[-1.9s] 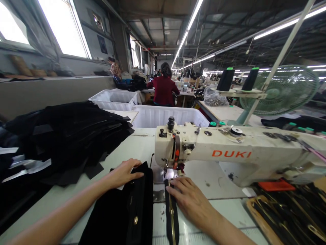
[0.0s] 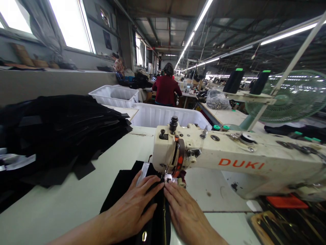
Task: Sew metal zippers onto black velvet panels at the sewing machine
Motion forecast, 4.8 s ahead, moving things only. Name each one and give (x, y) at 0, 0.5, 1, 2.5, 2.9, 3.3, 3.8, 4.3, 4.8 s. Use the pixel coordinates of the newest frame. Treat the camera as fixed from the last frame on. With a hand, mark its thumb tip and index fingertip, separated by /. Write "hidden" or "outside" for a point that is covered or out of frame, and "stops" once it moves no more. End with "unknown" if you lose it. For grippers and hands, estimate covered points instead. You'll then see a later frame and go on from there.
black velvet panel with white label and leather strip: (133, 203) (134, 202) (124, 226) (120, 236) (122, 234) (124, 225) (130, 194) (132, 200) (131, 206)
gold metal zipper on black tape: (166, 216) (165, 214) (163, 233) outside outside (164, 226) (166, 209) (166, 217) (165, 218)
left hand: (152, 202)/(166, 184) (153, 201)/(166, 184) outside/(164, 225) outside outside outside (153, 237)/(170, 233) outside/(172, 230) outside/(175, 234)
right hand: (173, 203)/(162, 188) (174, 205)/(163, 189) outside/(165, 223) outside outside (174, 205)/(158, 196) (177, 194)/(170, 181) (175, 192)/(169, 191) (172, 189)/(171, 186)

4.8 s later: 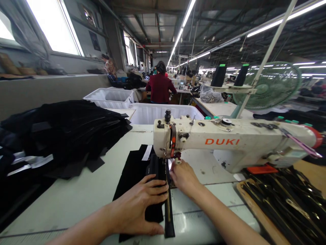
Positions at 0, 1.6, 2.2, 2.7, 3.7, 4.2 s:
black velvet panel with white label and leather strip: (140, 182) (138, 183) (140, 167) (141, 163) (140, 156) (141, 177)
gold metal zipper on black tape: (168, 191) (166, 188) (166, 175) (166, 168) (165, 161) (157, 157)
left hand: (164, 237)/(176, 198) (161, 237)/(173, 203) (159, 210)/(171, 181) (160, 198)/(171, 178) (160, 188)/(167, 167) (156, 174)/(152, 167)
right hand: (172, 171)/(171, 169) (171, 159)/(170, 154) (173, 173)/(165, 163) (174, 179)/(165, 176) (176, 175)/(164, 166) (177, 173)/(167, 169)

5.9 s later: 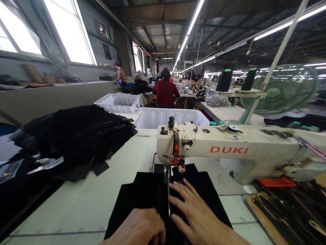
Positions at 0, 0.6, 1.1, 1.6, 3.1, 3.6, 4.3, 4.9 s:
black velvet panel with white label and leather strip: (200, 204) (198, 200) (196, 196) (196, 195) (195, 186) (201, 205) stops
gold metal zipper on black tape: (169, 201) (169, 200) (169, 198) (169, 197) (170, 191) (171, 199) (171, 197) (171, 204)
plain black velvet panel with tab: (139, 203) (141, 199) (140, 195) (140, 195) (145, 187) (139, 208) (136, 207) (136, 207)
left hand: outside (164, 208)/(170, 183) (163, 210)/(170, 183) (161, 211)/(170, 183) (164, 200)/(171, 174) outside/(174, 210) (158, 242)/(171, 222) outside/(172, 230)
right hand: (176, 217)/(166, 194) (179, 213)/(167, 193) (178, 203)/(170, 187) (180, 202)/(170, 184) (180, 187)/(170, 173) (173, 239)/(169, 204) (180, 231)/(168, 223) outside/(168, 233)

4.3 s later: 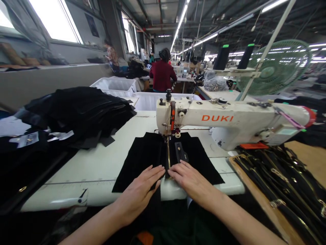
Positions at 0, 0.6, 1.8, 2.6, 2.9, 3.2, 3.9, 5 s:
black velvet panel with white label and leather strip: (194, 160) (193, 161) (191, 162) (190, 162) (191, 161) (190, 163) (191, 158) (189, 143)
gold metal zipper on black tape: (169, 157) (169, 161) (168, 158) (168, 159) (168, 159) (168, 159) (168, 153) (167, 140)
plain black velvet panel with tab: (142, 162) (141, 163) (141, 164) (141, 164) (142, 165) (141, 165) (145, 156) (146, 140)
left hand: (160, 182)/(169, 171) (151, 188)/(170, 176) (153, 189)/(170, 178) (156, 189)/(171, 178) (158, 191)/(171, 180) (154, 195)/(170, 181) (163, 191)/(171, 174) (165, 155)/(170, 150)
right hand: (176, 177)/(167, 173) (175, 187)/(167, 178) (175, 185)/(166, 180) (176, 187)/(166, 177) (174, 184)/(169, 175) (177, 186)/(165, 178) (169, 175)/(168, 175) (170, 154)/(165, 148)

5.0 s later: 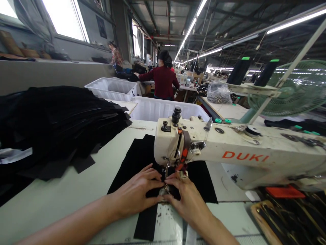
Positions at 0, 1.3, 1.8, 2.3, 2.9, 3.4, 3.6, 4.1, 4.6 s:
plain black velvet panel with tab: (138, 170) (138, 167) (137, 169) (137, 170) (138, 162) (138, 161) (138, 160) (139, 156) (138, 156)
left hand: (162, 198)/(169, 189) (166, 190)/(162, 196) (155, 203)/(167, 192) (147, 197)/(166, 191) (151, 187)/(168, 182) (154, 182)/(167, 180) (156, 183)/(167, 181) (155, 178)/(167, 175) (157, 184)/(165, 175)

